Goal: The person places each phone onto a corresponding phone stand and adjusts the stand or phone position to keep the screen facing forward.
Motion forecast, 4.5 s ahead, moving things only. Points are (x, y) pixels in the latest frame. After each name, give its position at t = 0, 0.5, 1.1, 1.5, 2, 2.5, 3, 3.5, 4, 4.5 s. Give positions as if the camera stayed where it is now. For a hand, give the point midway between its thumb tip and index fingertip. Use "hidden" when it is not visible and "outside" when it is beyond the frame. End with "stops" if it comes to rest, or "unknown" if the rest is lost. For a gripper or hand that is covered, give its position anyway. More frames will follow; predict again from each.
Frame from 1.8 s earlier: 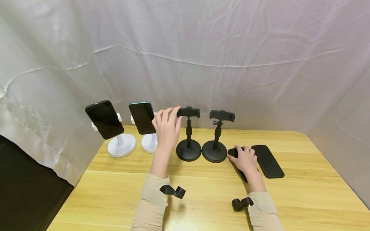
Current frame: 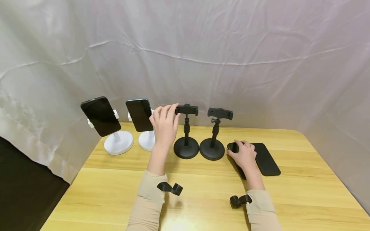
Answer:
black phone: (241, 160) (243, 158) (243, 156) (245, 153) (247, 148) (250, 144) (248, 146) (249, 144) (250, 143) (252, 140)
right hand: (233, 145) (235, 141) (236, 139) (238, 137) (243, 131) (246, 128) (244, 130) (246, 127) (248, 125) (251, 124)

